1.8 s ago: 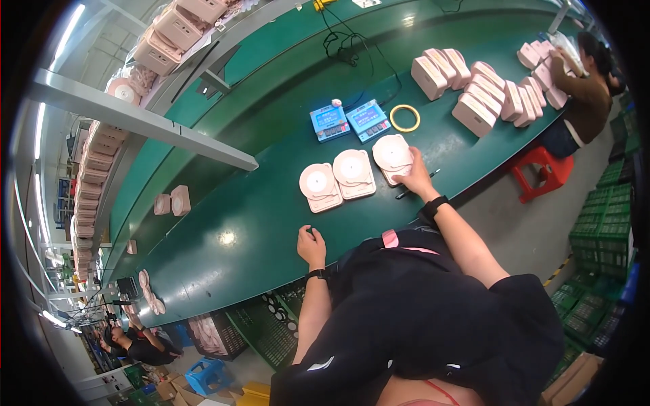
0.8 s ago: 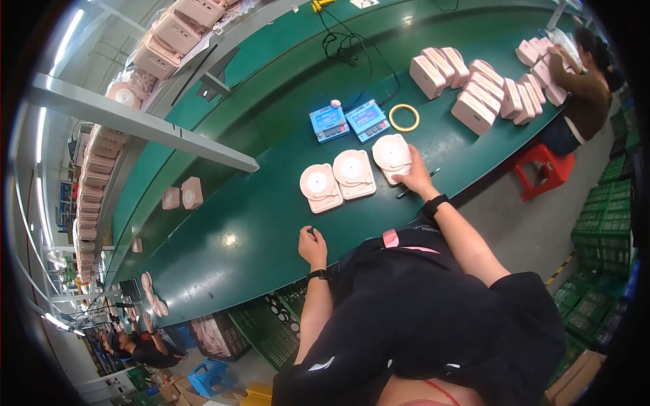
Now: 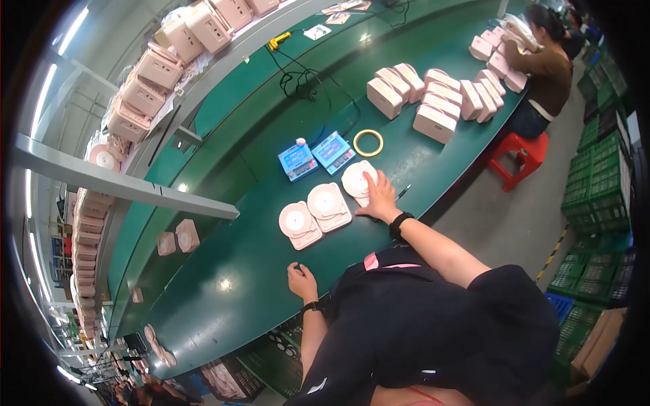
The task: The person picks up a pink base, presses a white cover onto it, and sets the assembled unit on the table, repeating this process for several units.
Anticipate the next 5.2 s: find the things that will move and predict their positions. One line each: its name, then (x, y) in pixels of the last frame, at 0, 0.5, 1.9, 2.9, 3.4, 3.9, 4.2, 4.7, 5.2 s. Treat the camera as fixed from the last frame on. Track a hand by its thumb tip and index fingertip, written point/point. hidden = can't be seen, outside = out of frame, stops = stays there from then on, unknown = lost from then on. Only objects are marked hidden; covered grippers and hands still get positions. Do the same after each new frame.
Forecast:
pink record-player-shaped unit with white disc: (362, 183) (398, 166) (425, 134) stops
pink record-player-shaped unit with white disc: (328, 206) (328, 206) (328, 206) (328, 206) (330, 207) (358, 191) (358, 194) (358, 194) (353, 192)
pink record-player-shaped unit with white disc: (187, 235) (187, 235) (187, 235) (187, 235) (187, 235) (187, 235) (236, 170) (256, 181) (294, 236)
thin black pen-like tool: (396, 199) (396, 199) (411, 221) (364, 144) stops
left hand: (301, 265)/(296, 264) (301, 267)/(296, 266) (303, 266)/(298, 265) (304, 266)/(301, 265) (297, 245)/(292, 245) (288, 216)/(282, 212) (255, 177)/(228, 176) (261, 203)/(250, 176) (288, 251)/(275, 241)
right hand: (361, 212)/(366, 172) (402, 181)/(414, 151) (415, 226)/(411, 219) (367, 141)/(367, 135) (342, 228)/(335, 191) (367, 220)/(349, 190) (370, 220)/(349, 192) (369, 219)/(348, 191) (364, 219)/(347, 192)

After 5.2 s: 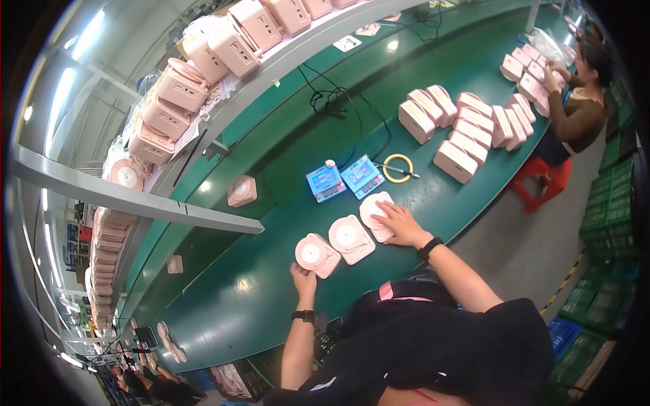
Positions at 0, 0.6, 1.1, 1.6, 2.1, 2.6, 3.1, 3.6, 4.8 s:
pink record-player-shaped unit with white disc: (380, 216) (401, 208) (419, 198) stops
pink record-player-shaped unit with white disc: (318, 256) (343, 242) (362, 239) stops
pink record-player-shaped unit with white disc: (242, 191) (242, 191) (242, 191) (267, 166) (296, 227) (334, 262) (328, 255) stops
left hand: (311, 268)/(299, 257) (337, 253)/(334, 249) (288, 206)/(275, 204) (278, 168)/(254, 166) (294, 249)/(295, 225) (334, 282)/(322, 252) (330, 264)/(324, 246) (369, 276)/(353, 249) (360, 286)/(351, 254)
right hand: (388, 243)/(374, 216) (404, 238)/(393, 209) (417, 239)/(413, 199) (418, 242)/(415, 205) (416, 238)/(414, 200) (415, 239)/(410, 199) (413, 235)/(408, 195) stops

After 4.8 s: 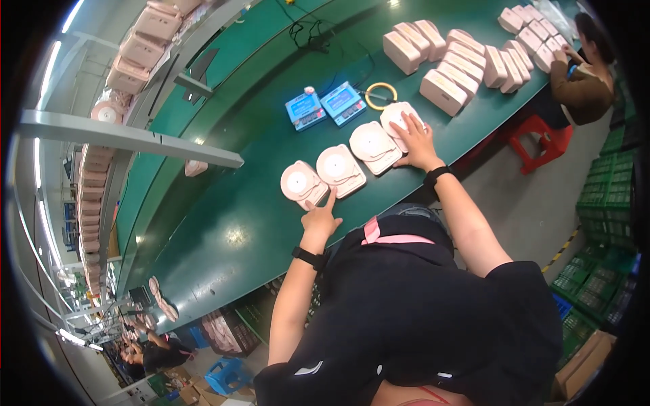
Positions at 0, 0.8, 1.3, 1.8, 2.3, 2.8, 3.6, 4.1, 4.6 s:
pink record-player-shaped unit with white disc: (195, 166) (195, 166) (195, 166) (195, 166) (195, 166) (195, 166) (195, 166) (243, 67) (249, 77)
left hand: (340, 222)/(331, 187) (337, 222)/(340, 187) (339, 225)/(340, 187) (339, 225)/(341, 188) (335, 225)/(342, 189) (313, 235)/(302, 208) (256, 155)/(246, 138) (263, 108)/(238, 98) (260, 118)/(236, 113)

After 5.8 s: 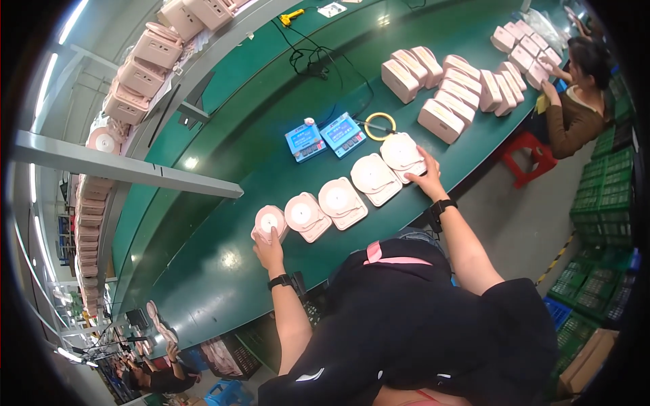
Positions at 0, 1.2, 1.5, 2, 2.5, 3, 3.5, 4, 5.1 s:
pink record-player-shaped unit with white disc: (403, 157) (403, 157) (403, 157) (403, 157) (403, 157) (404, 156) (405, 157) (423, 148) (439, 126)
left hand: (274, 228)/(254, 233) (281, 228)/(255, 230) (363, 225)/(357, 205) (394, 222)/(390, 199) (393, 222)/(388, 199) (391, 218)/(387, 197) (389, 219)/(388, 200) (387, 220)/(381, 210) (387, 219)/(380, 212)
right hand: (405, 177)/(419, 149) (408, 174)/(421, 148) (406, 176)/(420, 148) (404, 177)/(419, 151) (403, 187)/(420, 149) (402, 185)/(420, 150) (403, 184)/(421, 155) (424, 166)/(437, 152) (457, 124)/(451, 125)

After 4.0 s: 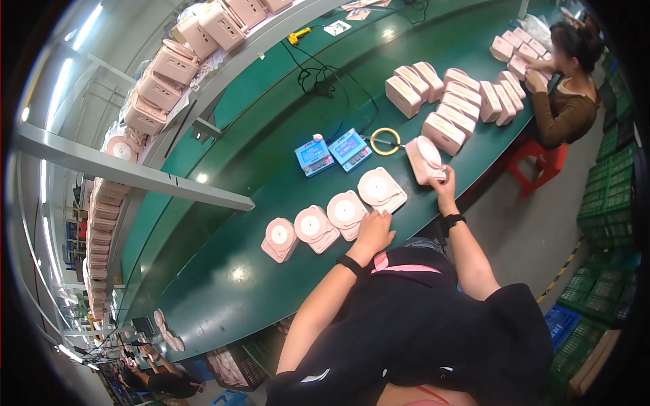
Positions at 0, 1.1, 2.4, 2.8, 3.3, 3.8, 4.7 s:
pink record-player-shaped unit with white disc: (425, 160) (438, 137) stops
pink record-player-shaped unit with white disc: (382, 192) (382, 192) (382, 192) (378, 191) (384, 191) (436, 171) (436, 147)
left hand: (393, 232)/(387, 222) (393, 231)/(386, 224) (394, 229)/(385, 224) (393, 226)/(385, 222) (365, 229)/(359, 218) (325, 265)/(319, 263) (313, 259)/(314, 260)
right hand: (428, 179)/(441, 165) (458, 136)/(453, 137) (400, 207)/(395, 182) (391, 221)/(381, 194) (393, 217)/(393, 190) (444, 183)/(449, 169) (443, 156)/(455, 141)

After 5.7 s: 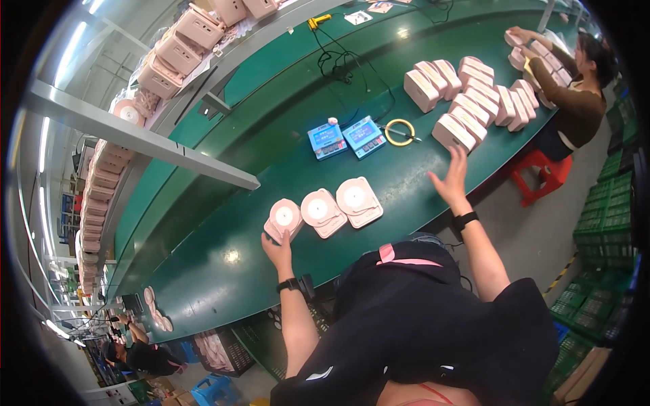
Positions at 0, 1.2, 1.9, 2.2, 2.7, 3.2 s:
pink record-player-shaped unit with white disc: (359, 202) (397, 189) (400, 185) stops
pink record-player-shaped unit with white disc: (283, 220) (329, 198) (334, 203) stops
left hand: (284, 230)/(263, 230) (338, 220)/(318, 206) (334, 220)/(317, 210) (336, 232)/(326, 221) stops
right hand: (431, 172)/(451, 146) (391, 215)/(393, 174) (398, 208)/(389, 171) (397, 201)/(390, 168) (395, 196)/(393, 167) (395, 195)/(394, 166)

